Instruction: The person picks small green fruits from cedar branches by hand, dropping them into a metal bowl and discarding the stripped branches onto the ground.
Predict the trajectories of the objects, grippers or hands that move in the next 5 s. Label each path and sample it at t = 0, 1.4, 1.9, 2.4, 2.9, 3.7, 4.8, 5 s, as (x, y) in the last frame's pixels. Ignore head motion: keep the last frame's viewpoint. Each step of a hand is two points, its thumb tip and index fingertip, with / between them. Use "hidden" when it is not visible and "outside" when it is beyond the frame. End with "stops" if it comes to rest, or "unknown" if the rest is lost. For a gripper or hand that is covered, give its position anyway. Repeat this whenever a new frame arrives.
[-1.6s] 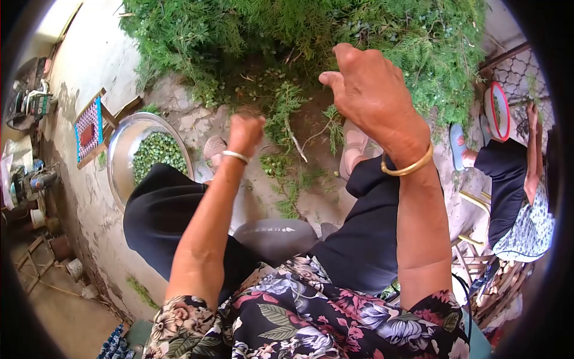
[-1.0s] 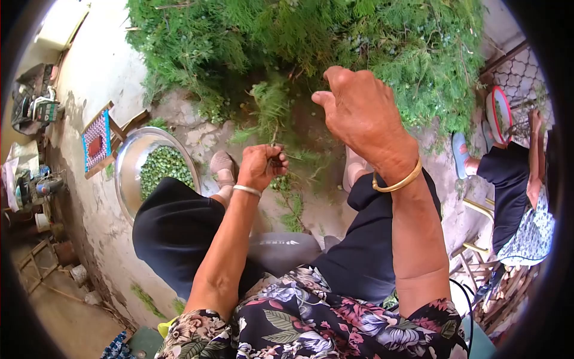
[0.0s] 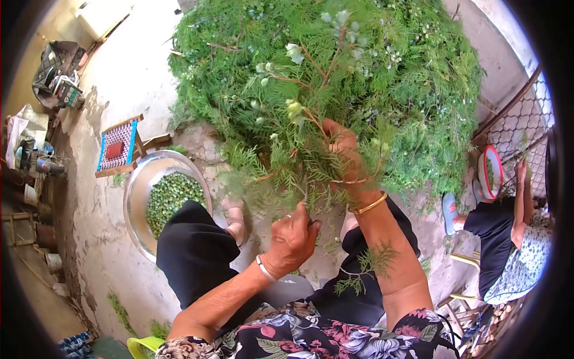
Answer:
cedar branch with small green fruits: (307, 130) (291, 183) (287, 181) (294, 178) (289, 193) (308, 178) (288, 188) (283, 194)
left hand: (317, 225)/(307, 204) (288, 151)/(284, 156) (283, 146)/(288, 143) (268, 144)/(272, 141) (293, 148)/(289, 143) (239, 135)/(248, 149) (265, 140)/(265, 146) (286, 157)/(284, 156)
right hand: (321, 140)/(309, 122) (298, 168)/(286, 161) (294, 153)/(295, 154) (298, 149)/(300, 154) (296, 158)/(303, 167) (337, 121)/(330, 122) (357, 132)/(351, 127) (306, 176)/(305, 162)

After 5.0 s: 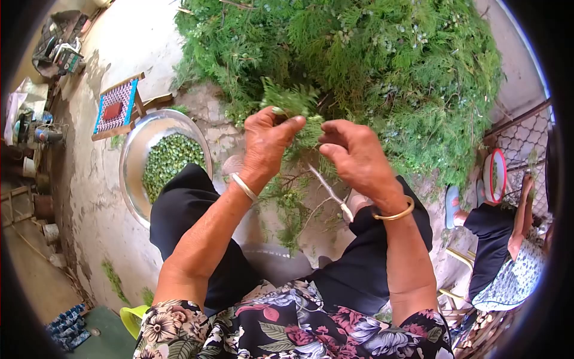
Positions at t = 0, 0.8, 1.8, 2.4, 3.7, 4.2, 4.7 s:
cedar branch with small green fruits: (296, 162) (308, 179) (326, 182) (283, 182) (190, 254) (233, 263) (253, 265)
left hand: (303, 121)/(301, 119) (308, 113)/(301, 132) (217, 115)/(221, 111) (241, 173)/(262, 190) (223, 280)/(228, 263) (206, 333)/(209, 312) (229, 295)/(225, 288)
right hand: (324, 144)/(325, 129) (314, 134)/(319, 141) (351, 100)/(345, 101) (325, 119)/(318, 120) (263, 299)/(260, 290) (300, 287)/(301, 285) (309, 265)/(308, 259)

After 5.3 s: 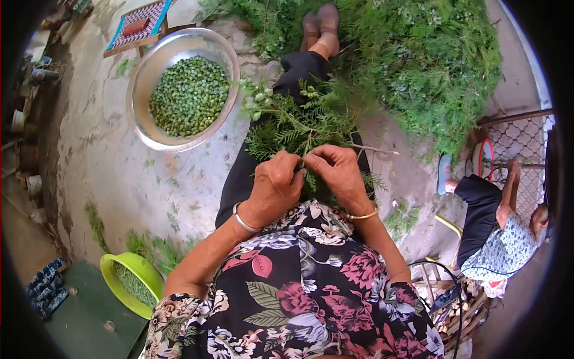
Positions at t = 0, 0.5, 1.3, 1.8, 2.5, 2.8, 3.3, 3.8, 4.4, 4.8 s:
cedar branch with small green fruits: (309, 126) (308, 124) (308, 126) (304, 130) (305, 128) (303, 125) (301, 126) (302, 128) (298, 121) (297, 122)
handful of small green cedar fruits: hidden hidden hidden hidden hidden hidden hidden (241, 136) (259, 142) (264, 144)
left hand: (299, 171)/(297, 162) (295, 177)/(298, 172) (285, 167)/(282, 160) (262, 157)/(266, 157) (273, 182)/(275, 182) (259, 164)/(265, 161) (284, 185)/(280, 180) (261, 138)/(257, 129) (274, 146)/(270, 143) (278, 145)/(274, 139)
right hand: (308, 159)/(310, 163) (311, 154)/(309, 164) (301, 158)/(305, 162) (297, 164)/(309, 167) (297, 165)/(310, 169) (301, 160)/(303, 165) (296, 168)/(312, 170) (297, 172)/(307, 175) (283, 150)/(279, 140) (284, 148)/(284, 146)

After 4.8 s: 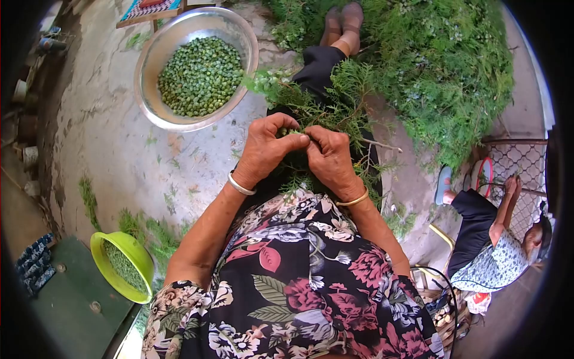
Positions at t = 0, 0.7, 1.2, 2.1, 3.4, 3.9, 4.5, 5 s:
cedar branch with small green fruits: (323, 115) (322, 121) (320, 122) (312, 123) (312, 133) (308, 136) stops
handful of small green cedar fruits: (287, 133) (273, 133) hidden hidden hidden hidden hidden hidden
left hand: (301, 135)/(298, 128) (268, 115)/(279, 122) (175, 82)/(163, 63) (289, 156)/(298, 143) (280, 134)/(275, 122) (198, 100)/(210, 96) (263, 153)/(262, 153) (184, 111)/(190, 118)
right hand: (306, 140)/(306, 138) (308, 145)/(306, 145) (299, 159)/(299, 151) (281, 112)/(282, 103) (284, 138)/(286, 145) (296, 147)/(289, 146) (295, 153)/(285, 149) (290, 160)/(285, 156)

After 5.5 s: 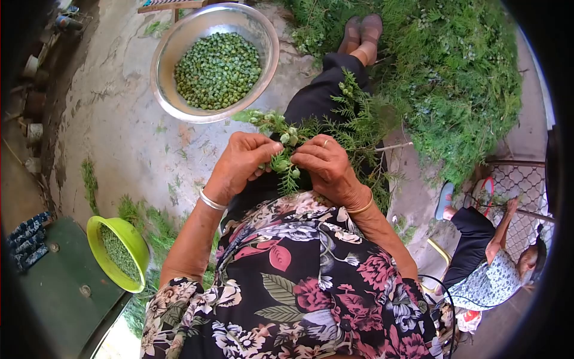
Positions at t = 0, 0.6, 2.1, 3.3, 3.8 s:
left hand: (279, 149)/(279, 154) (292, 173)/(287, 166) (255, 142)/(259, 146) (281, 149)/(284, 136) (284, 151)/(292, 139)
right hand: (309, 165)/(299, 158) (308, 166)/(298, 159) (301, 160)/(302, 159) (301, 153)/(302, 151) (307, 141)/(304, 135)

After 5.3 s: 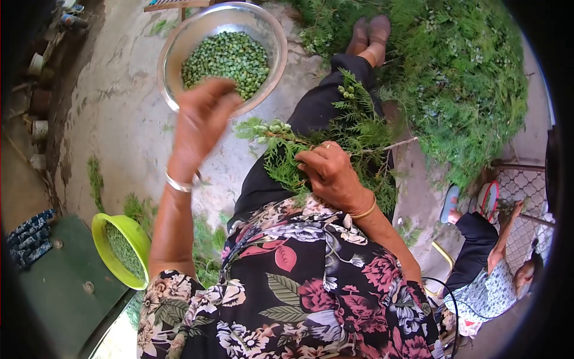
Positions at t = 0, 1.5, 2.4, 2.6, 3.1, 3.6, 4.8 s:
left hand: (236, 101)/(235, 86) (299, 193)/(315, 171) (296, 142)/(296, 143) (276, 126)/(277, 136) (290, 151)/(292, 134) (289, 168)/(279, 178) (321, 171)/(316, 182)
right hand: (306, 167)/(305, 162) (310, 139)/(310, 144) (307, 142)/(304, 144) (310, 142)/(308, 142) (326, 134)/(324, 139) (309, 147)/(309, 147) (320, 137)/(319, 141)

